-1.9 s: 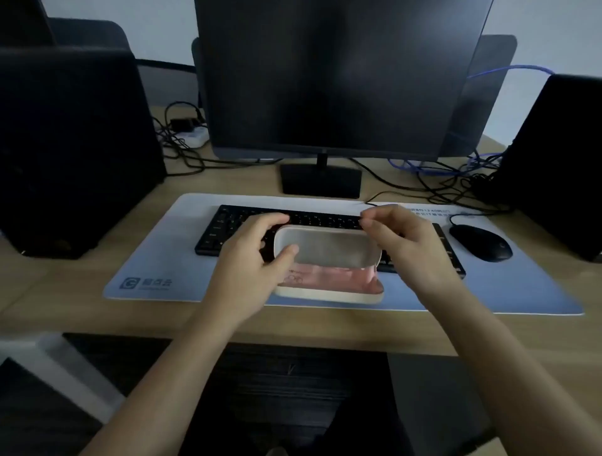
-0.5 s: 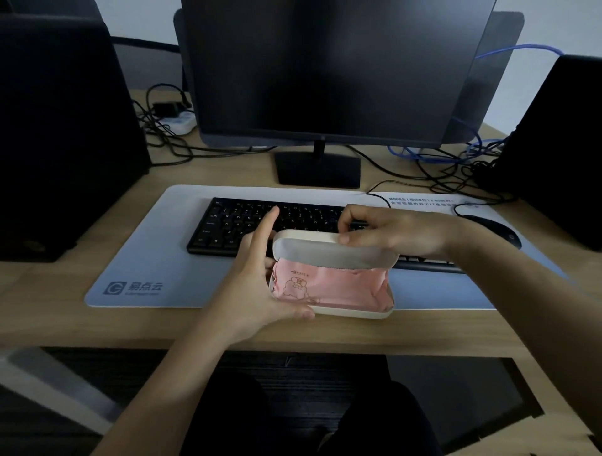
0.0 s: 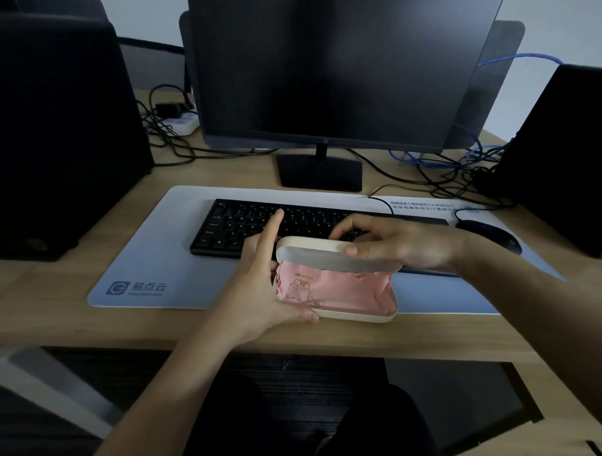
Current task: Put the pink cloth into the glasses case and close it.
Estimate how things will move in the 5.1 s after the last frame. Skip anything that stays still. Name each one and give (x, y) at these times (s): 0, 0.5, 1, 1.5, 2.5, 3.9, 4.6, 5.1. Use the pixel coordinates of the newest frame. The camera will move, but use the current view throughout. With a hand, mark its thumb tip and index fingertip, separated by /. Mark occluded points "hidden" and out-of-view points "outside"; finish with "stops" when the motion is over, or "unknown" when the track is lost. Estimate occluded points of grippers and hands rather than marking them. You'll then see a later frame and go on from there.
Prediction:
left hand: (319, 325)/(281, 211) (319, 323)/(274, 208) (322, 315)/(272, 205) (321, 315)/(273, 206) (294, 323)/(287, 243) (304, 306)/(287, 247) (300, 294)/(278, 238) (307, 303)/(291, 239)
right hand: (345, 252)/(332, 245) (346, 266)/(329, 251) (344, 283)/(326, 259) (344, 296)/(328, 266) (372, 329)/(367, 255) (325, 296)/(324, 258) (329, 269)/(321, 242) (330, 238)/(321, 237)

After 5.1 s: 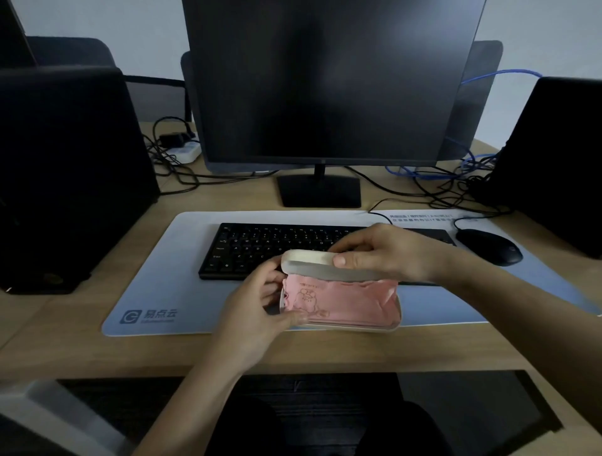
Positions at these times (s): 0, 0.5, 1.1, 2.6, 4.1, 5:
cream glasses case: (340, 291) (344, 285) (346, 285) (342, 287) (339, 294) (352, 300)
pink cloth: (340, 301) (345, 298) (353, 298) (335, 298) (335, 298) hidden
left hand: (315, 321)/(296, 259) (321, 329)/(314, 275) (333, 308)/(308, 298) (308, 336)/(283, 230) (313, 324)/(280, 241) (352, 335)/(341, 264)
right hand: (334, 256)/(324, 255) (341, 250)/(327, 250) (339, 250)/(328, 246) (336, 255)/(329, 252) (335, 306)/(326, 256) (364, 333)/(356, 273)

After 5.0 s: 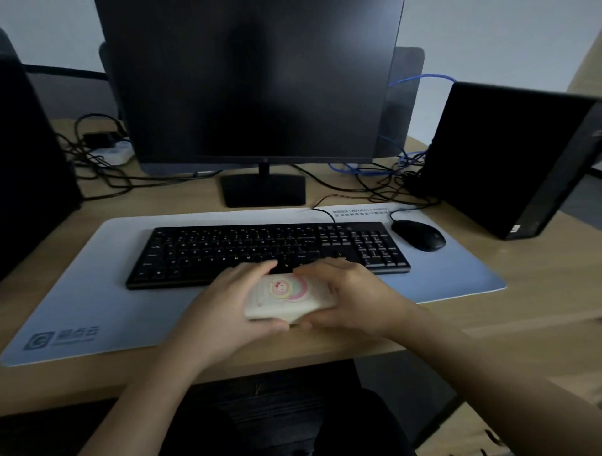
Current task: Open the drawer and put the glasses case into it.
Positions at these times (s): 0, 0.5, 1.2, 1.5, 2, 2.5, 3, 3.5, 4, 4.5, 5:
cream glasses case: (290, 296) (482, 312) (565, 384) (572, 363) (574, 373) outside (580, 392) (597, 387) (595, 385) (597, 373) (600, 378)
wooden drawer with black handle: hidden (582, 415) (553, 395) (542, 411) outside outside outside stops
folded white paper: hidden hidden hidden hidden outside outside outside outside outside (597, 440) outside
left hand: (289, 330)/(279, 261) (484, 346)/(444, 271) (569, 419)/(524, 364) (573, 392)/(527, 341) (564, 400)/(534, 349) outside/(572, 381) (584, 426)/(529, 365) (596, 416)/(544, 359) (596, 413)/(545, 357) (599, 401)/(544, 347) outside/(546, 356)
right hand: (302, 327)/(293, 269) outside (551, 407)/(542, 407) (571, 419)/(567, 420) outside outside outside/(594, 425) outside outside outside outside

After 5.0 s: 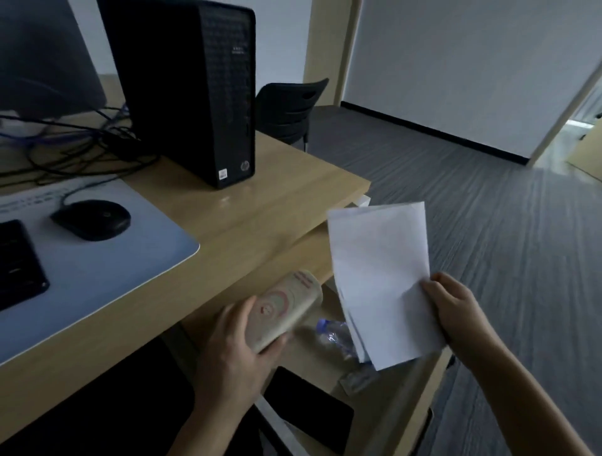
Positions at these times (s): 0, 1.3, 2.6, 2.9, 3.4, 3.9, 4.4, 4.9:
cream glasses case: (280, 310) (265, 310) (356, 317) (377, 338) (385, 339) (381, 335) (373, 331) (374, 334)
folded white paper: (386, 284) (239, 221) stops
clear water bottle with purple label: (340, 336) (340, 336) (339, 363) (343, 365) (340, 363) (335, 360) (347, 367) (328, 347)
left hand: (292, 333)/(257, 302) (273, 338)/(241, 301) (347, 336)/(342, 296) (362, 346)/(371, 313) (368, 342)/(375, 313) (347, 323)/(340, 298) (340, 409)/(341, 349) (318, 367)/(321, 327)
right hand: (422, 280)/(416, 294) (351, 252)/(351, 276) (341, 396)/(341, 352) (343, 398)/(343, 351) (343, 401)/(343, 356) (339, 398)/(341, 349) (366, 335)/(373, 323) (372, 345)/(376, 327)

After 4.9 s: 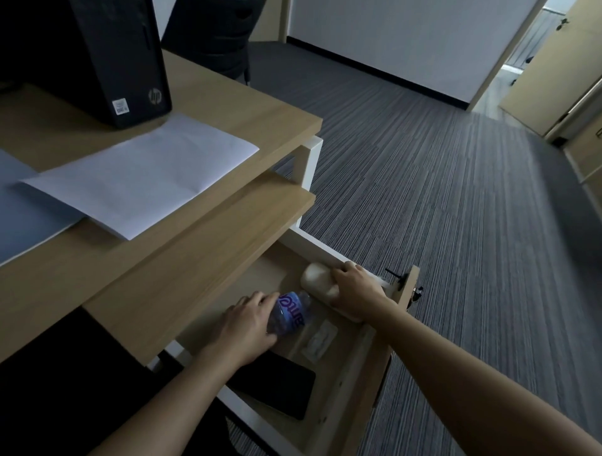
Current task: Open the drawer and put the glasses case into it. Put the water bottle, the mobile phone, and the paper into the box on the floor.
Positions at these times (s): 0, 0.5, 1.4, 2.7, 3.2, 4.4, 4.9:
wooden drawer with black handle: (301, 343) (301, 343) (301, 343) (301, 343) (301, 343) (270, 299) (229, 312)
clear water bottle with purple label: (282, 315) (282, 303) (287, 302) (250, 314) (273, 315) (222, 295) (233, 300)
black mobile phone: (273, 384) (273, 384) (273, 384) (373, 336) (385, 341) (280, 267) (281, 256)
small clear plastic packet: (320, 340) (311, 350) (314, 316) (284, 315) (320, 315) (249, 275) (277, 289)
left hand: (276, 330)/(277, 288) (283, 322)/(272, 280) (297, 301)/(311, 291) (264, 305)/(274, 291) (288, 308)/(298, 287) (244, 285)/(248, 272) (262, 290)/(265, 284)
right hand: (332, 299)/(335, 280) (319, 336)/(310, 325) (304, 290)/(321, 295) (370, 318)/(364, 329) (391, 321)/(373, 322) (270, 253)/(249, 264) (268, 250)/(252, 265)

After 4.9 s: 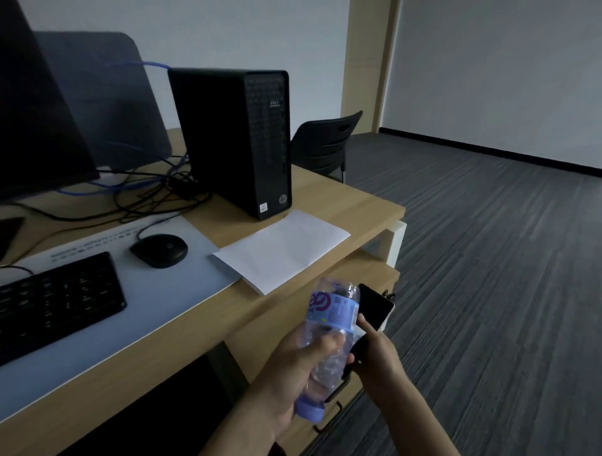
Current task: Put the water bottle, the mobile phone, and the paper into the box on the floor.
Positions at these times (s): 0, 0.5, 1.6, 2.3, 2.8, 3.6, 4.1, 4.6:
folded white paper: (282, 250) (282, 250) (358, 228) (550, 180) (441, 196) (348, 310) (344, 321) (345, 323)
clear water bottle with purple label: (327, 346) (245, 209) (384, 215) (493, 161) (413, 205) (344, 305) (343, 311) (338, 322)
black mobile phone: (365, 324) (300, 256) (419, 224) (595, 152) (455, 175) (347, 300) (351, 312) (351, 314)
small clear plastic packet: (357, 334) (262, 220) hidden (507, 157) hidden hidden hidden hidden
left hand: (347, 342)/(350, 341) (266, 201)/(263, 215) (405, 204)/(392, 214) (513, 147)/(499, 171) (425, 195)/(413, 208) (352, 299)/(342, 306) (350, 304)/(339, 313) (349, 318)/(334, 330)
right hand: (354, 317)/(340, 328) (314, 240)/(308, 245) (419, 238)/(417, 241) (579, 169)/(578, 169) (452, 190)/(454, 185) (343, 299)/(345, 298) (347, 310)/(349, 310) (350, 310)/(345, 310)

